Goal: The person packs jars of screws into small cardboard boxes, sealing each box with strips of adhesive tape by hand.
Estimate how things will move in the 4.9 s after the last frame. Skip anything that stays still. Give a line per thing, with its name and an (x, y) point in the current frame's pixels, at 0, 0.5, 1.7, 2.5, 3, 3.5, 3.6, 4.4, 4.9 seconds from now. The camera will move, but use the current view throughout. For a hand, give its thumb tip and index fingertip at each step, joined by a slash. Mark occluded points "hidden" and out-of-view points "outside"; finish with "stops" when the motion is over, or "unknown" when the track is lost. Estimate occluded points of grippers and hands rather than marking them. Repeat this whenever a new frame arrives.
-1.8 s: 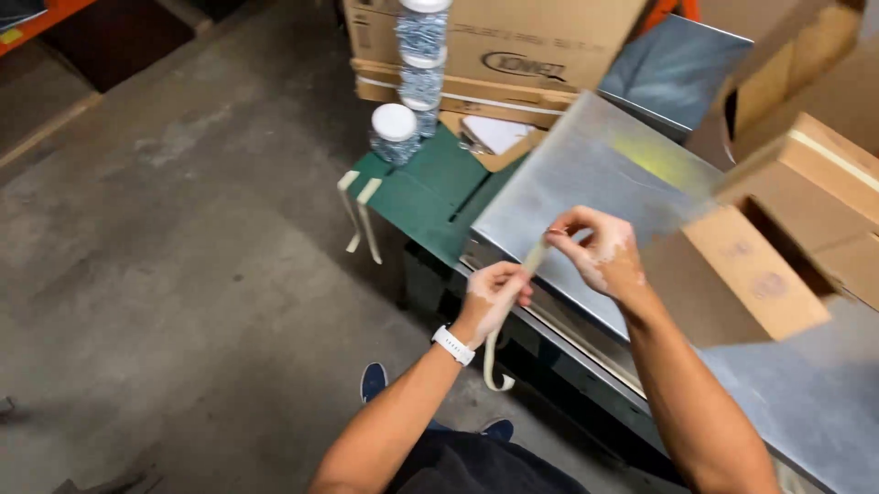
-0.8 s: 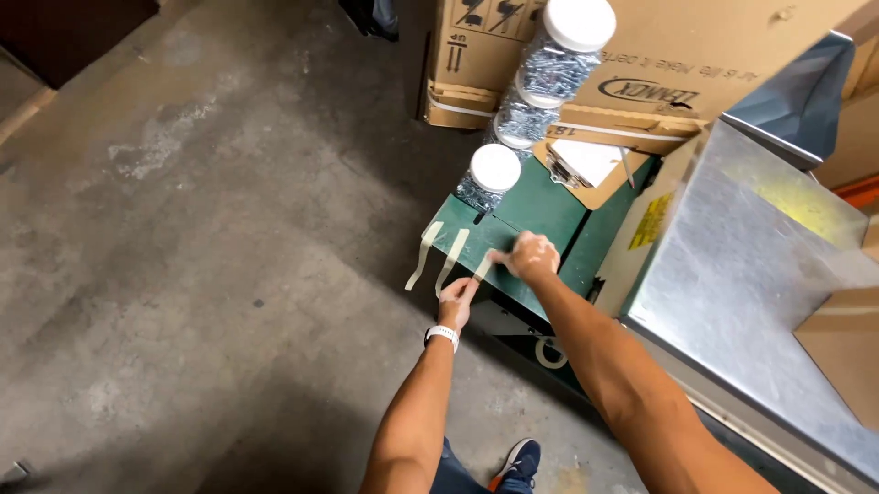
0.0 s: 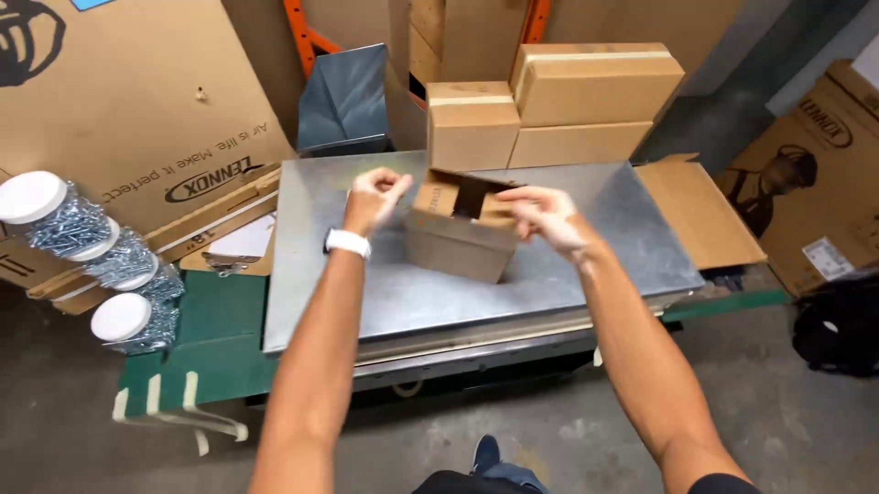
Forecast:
small cardboard box: (464, 226) (447, 223) (463, 222) (473, 220) (476, 218) (461, 217) (456, 216) (468, 192) (469, 225)
white-lidded jar of screws: hidden (455, 221) (455, 221) (452, 216) (536, 145) (600, 202) (590, 203) stops
left hand: (413, 187)/(403, 192) (411, 193)/(398, 188) (473, 248)/(421, 166) (464, 256)/(418, 171) (463, 256)/(424, 171) (462, 253)/(417, 172) (462, 254)/(415, 173) (477, 217)/(463, 221) (378, 210)/(409, 224)
right hand: (516, 210)/(506, 193) (499, 276)/(515, 221) (493, 251)/(505, 217) (476, 240)/(455, 210) (544, 145)/(553, 98) (584, 199)/(599, 160) (573, 207)/(584, 168) (562, 187)/(564, 158) (509, 174)/(529, 166)

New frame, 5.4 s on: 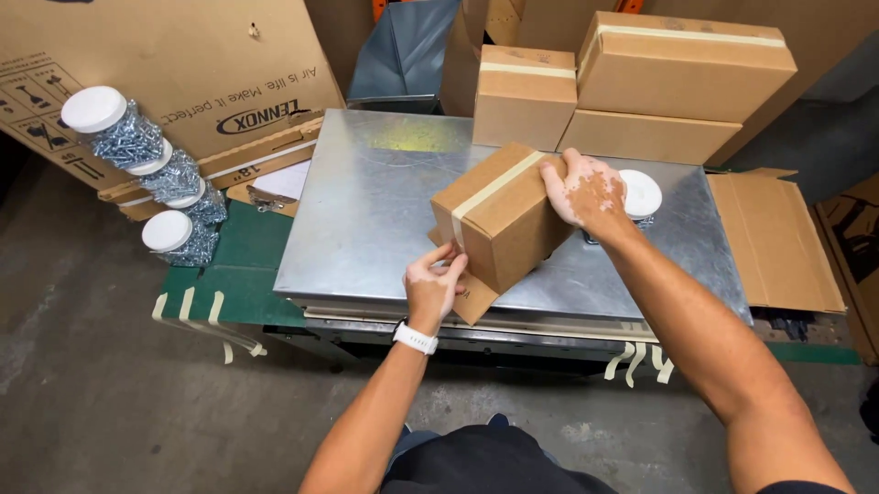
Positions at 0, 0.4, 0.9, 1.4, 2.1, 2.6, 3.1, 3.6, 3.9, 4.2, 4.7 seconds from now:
strip of masking tape: (494, 185) (494, 185) (494, 185) (495, 187) (475, 198) (445, 197) (463, 177) (466, 181) (476, 188) (514, 193) (613, 171)
left hand: (465, 257)/(452, 245) (466, 253)/(460, 250) (465, 252)/(460, 253) (463, 253)/(467, 257) (438, 249)/(442, 250) (418, 189)/(428, 189) (512, 233)/(442, 184) (491, 212)/(463, 168) (493, 210)/(471, 169) (492, 212)/(485, 176) (543, 238)/(532, 191)
right hand: (543, 166)/(560, 172) (546, 166)/(561, 170) (544, 166)/(560, 172) (540, 168)/(559, 171) (474, 242)/(482, 195) (442, 218)/(445, 194) (450, 180)/(449, 181) (470, 190)/(453, 174) (490, 181)/(481, 177) (546, 142)/(543, 141) (683, 129)/(689, 115)

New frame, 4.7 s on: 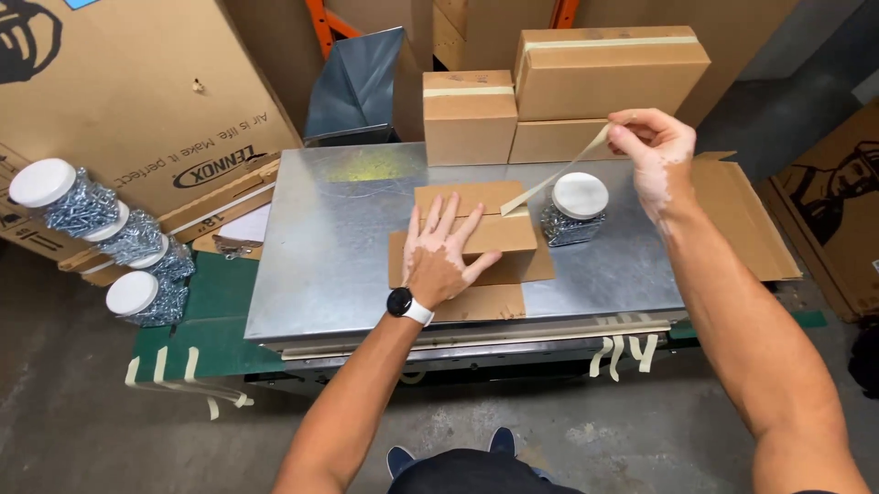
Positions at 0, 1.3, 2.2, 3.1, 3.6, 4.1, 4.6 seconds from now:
small cardboard box: (474, 236) (428, 218) (468, 213) stops
strip of masking tape: (554, 176) (603, 218) (397, 256) (218, 389) (219, 385) (225, 376) (228, 377)
left hand: (493, 250)/(477, 206) (473, 206)/(445, 197) (388, 280)/(392, 275) (242, 423)/(252, 422) (237, 423)/(246, 420) (250, 406)/(258, 406) (279, 396)/(279, 399)
right hand: (607, 130)/(610, 116) (552, 204)/(545, 186) (404, 221)/(403, 215) (218, 347)/(223, 341) (225, 348)/(228, 345) (224, 342)/(233, 330) (200, 358)/(234, 339)

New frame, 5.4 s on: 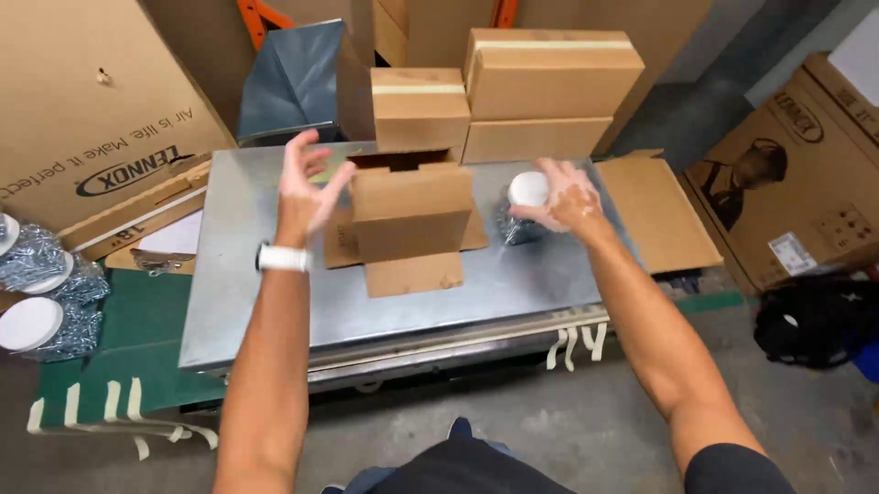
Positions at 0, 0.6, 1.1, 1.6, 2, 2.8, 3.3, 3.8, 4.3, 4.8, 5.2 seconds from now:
small cardboard box: (409, 217) (409, 217) (409, 217) (409, 217) (409, 217) (409, 217) (409, 217) (432, 216) (433, 208) (461, 226) (469, 250)
white-lidded jar of screws: (525, 209) (527, 202) (541, 201) (388, 97) (139, 308) (129, 318) (102, 317) (109, 310) stops
left hand: (353, 171)/(328, 148) (401, 190)/(396, 165) (396, 229)/(354, 177) outside outside outside outside (372, 188)/(344, 165) (449, 178)/(401, 145) (555, 268)/(533, 208) (495, 332)/(518, 275)
right hand: (516, 207)/(537, 163) (509, 210)/(533, 161) (523, 203)/(555, 166) (376, 98)/(379, 97) (106, 346)/(111, 275) (48, 358)/(116, 290) (40, 319)/(90, 254) (492, 169)/(489, 162) (443, 193)/(474, 127) (518, 202)/(516, 186) (578, 239)/(573, 249)

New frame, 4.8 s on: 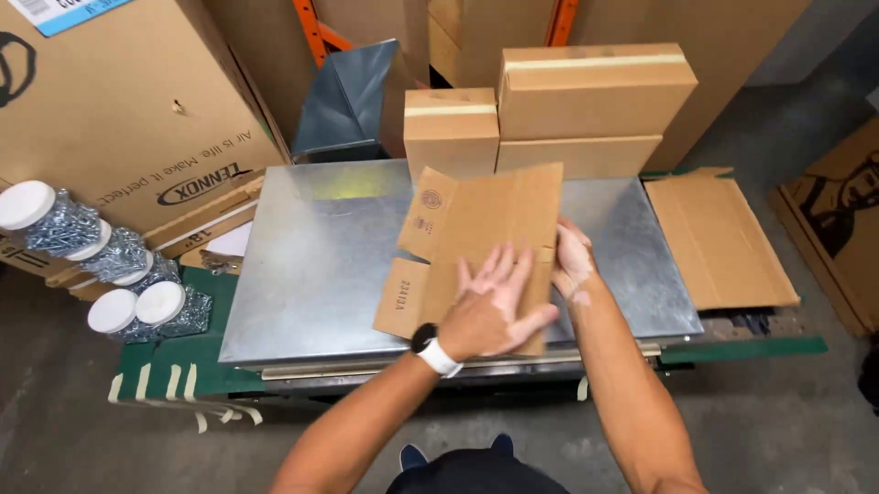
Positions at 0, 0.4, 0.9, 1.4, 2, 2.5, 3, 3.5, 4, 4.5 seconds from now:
small cardboard box: (474, 254) (481, 277) (546, 265) (712, 240) (703, 231) stops
long cardboard box: (593, 91) (593, 91) (593, 91) (593, 91) (593, 91) (577, 98) (601, 95) (444, 247) (457, 239) (459, 239)
long strip of masking tape: (593, 62) (593, 62) (593, 62) (593, 62) (593, 62) (593, 62) (593, 62) (593, 62) (593, 62) (453, 225)
left hand: (540, 315)/(529, 248) (498, 366)/(524, 310) (489, 220)/(482, 226) (545, 209)/(555, 211) (490, 206)/(495, 220) (520, 71)/(485, 78) (510, 106)/(477, 72) (350, 257)/(351, 238) (374, 285)/(367, 266) (361, 278)/(362, 278)
right hand: (536, 231)/(536, 215) (595, 276)/(592, 285) (637, 287)/(670, 246) (752, 270)/(758, 281) (721, 257)/(757, 288) (667, 63)/(678, 81) (710, 85)/(703, 96) (515, 223)/(526, 228) (530, 202)/(529, 215) (517, 208)/(537, 209)

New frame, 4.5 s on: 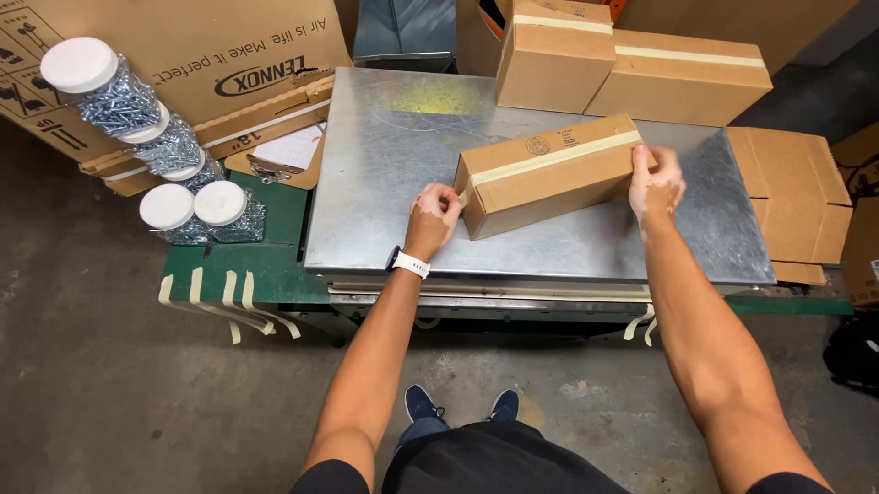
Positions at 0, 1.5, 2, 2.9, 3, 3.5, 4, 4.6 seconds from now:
long strip of masking tape: (552, 158) (687, 117) (791, 128) (550, 222) (488, 248) (284, 331) (271, 307) (287, 322)
left hand: (456, 202)/(456, 202) (582, 162)/(579, 128) (603, 167)/(580, 129) (542, 229)/(541, 215) (479, 254)/(481, 247) (325, 339)/(333, 339) (301, 321)/(307, 322) (325, 326)/(316, 321)
right hand: (635, 145)/(650, 150) (859, 43)/(868, 39) outside (545, 174)/(544, 164) (479, 196)/(482, 186) (281, 301)/(288, 299) (283, 277)/(288, 274) (276, 300)/(282, 289)

